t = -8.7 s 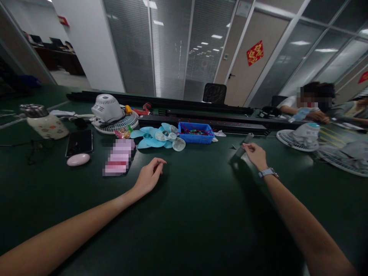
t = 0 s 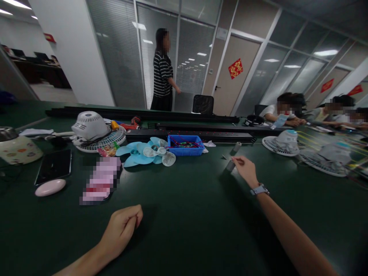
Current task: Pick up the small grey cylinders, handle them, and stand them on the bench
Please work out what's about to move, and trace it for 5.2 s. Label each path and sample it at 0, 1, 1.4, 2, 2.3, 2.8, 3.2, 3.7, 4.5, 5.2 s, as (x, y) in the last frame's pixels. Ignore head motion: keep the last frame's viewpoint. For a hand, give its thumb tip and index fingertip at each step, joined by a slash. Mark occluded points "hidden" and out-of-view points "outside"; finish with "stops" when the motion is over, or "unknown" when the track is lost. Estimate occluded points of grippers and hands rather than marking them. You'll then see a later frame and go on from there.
small grey metal cylinder: (231, 165) (165, 195) (178, 192) (181, 188) (181, 186) (227, 155) stops
left hand: (199, 211)/(197, 227) (221, 193)/(225, 184) (238, 185)/(240, 182) (222, 188)/(225, 187) (224, 192)/(227, 191) (225, 194)/(228, 188) (213, 182)/(216, 178) (212, 187)/(214, 184) stops
right hand: (301, 153)/(300, 155) (232, 197)/(233, 181) (234, 195)/(234, 184) (232, 198)/(235, 182) (232, 198)/(234, 182) (291, 158)/(296, 155) (283, 163)/(290, 153) (226, 194)/(225, 182) (268, 160)/(266, 158) (301, 153)/(296, 152)

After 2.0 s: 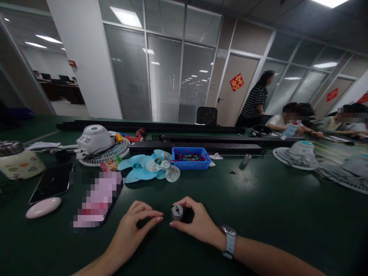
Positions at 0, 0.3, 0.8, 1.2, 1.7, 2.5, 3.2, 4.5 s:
small grey metal cylinder: (177, 212) (177, 211) (230, 170) (230, 171) (230, 173) (230, 173) (230, 173) (152, 233)
left hand: (224, 214)/(228, 212) (226, 218)/(230, 216) (227, 221)/(230, 212) (213, 205)/(217, 200) (212, 212)/(215, 207) (213, 212)/(216, 207) (213, 212)/(215, 207) (245, 229)/(246, 212)
right hand: (235, 228)/(238, 206) (235, 228)/(238, 205) (302, 175)/(307, 171) (293, 183)/(300, 170) (228, 221)/(228, 205) (276, 178)/(273, 176) (312, 170)/(307, 168) (245, 236)/(248, 199)

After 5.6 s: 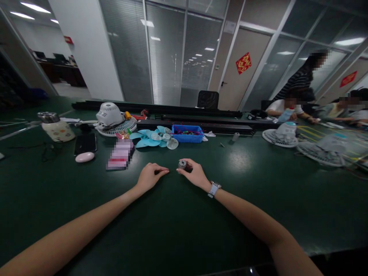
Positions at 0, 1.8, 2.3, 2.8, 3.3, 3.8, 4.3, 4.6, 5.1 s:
small grey metal cylinder: (182, 165) (235, 153) (235, 153) (235, 153) (235, 153) (235, 153) (235, 153) (235, 148) (191, 164)
tiny dark screw: (169, 171) (160, 175) (160, 175) (160, 175) hidden hidden hidden hidden hidden

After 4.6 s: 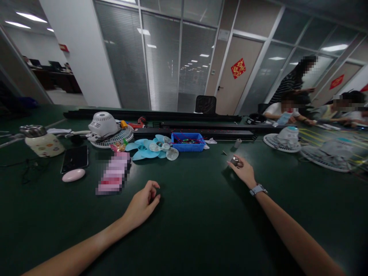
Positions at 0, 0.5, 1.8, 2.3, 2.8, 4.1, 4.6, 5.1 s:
small grey metal cylinder: (235, 162) (186, 184) (179, 200) (179, 189) (221, 168) hidden (227, 179) (227, 179)
left hand: (223, 192)/(223, 185) (225, 191)/(225, 185) (244, 179)/(248, 180) (232, 183)/(228, 177) (233, 188)/(230, 174) (222, 175)/(222, 174) (220, 180)/(218, 178) (220, 183)/(218, 180)
right hand: (298, 157)/(302, 151) (251, 186)/(251, 174) (238, 193)/(241, 184) (240, 194)/(240, 180) (283, 164)/(285, 158) (289, 155)/(288, 154) (307, 155)/(306, 155) (308, 156)/(306, 156)

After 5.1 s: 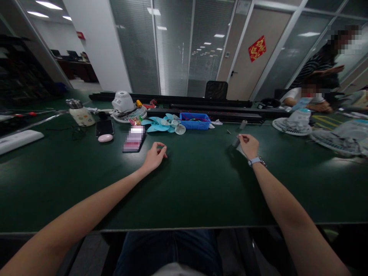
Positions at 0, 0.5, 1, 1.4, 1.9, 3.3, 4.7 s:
small grey metal cylinder: (236, 143) (234, 137) (184, 151) (185, 152) (186, 152) (232, 140) (236, 141)
tiny dark screw: hidden hidden hidden hidden (180, 153) (170, 155) hidden
left hand: (231, 142)/(229, 142) (233, 144)/(231, 143) (246, 148)/(248, 142) (253, 146)/(254, 146) (241, 151)/(240, 150) (231, 140)/(234, 144) (233, 142)/(235, 145)
right hand: (308, 129)/(307, 130) (294, 134)/(299, 131) (246, 156)/(246, 147) (246, 157)/(247, 149) (246, 157)/(247, 148) (239, 154)/(240, 148) (308, 130)/(307, 130)

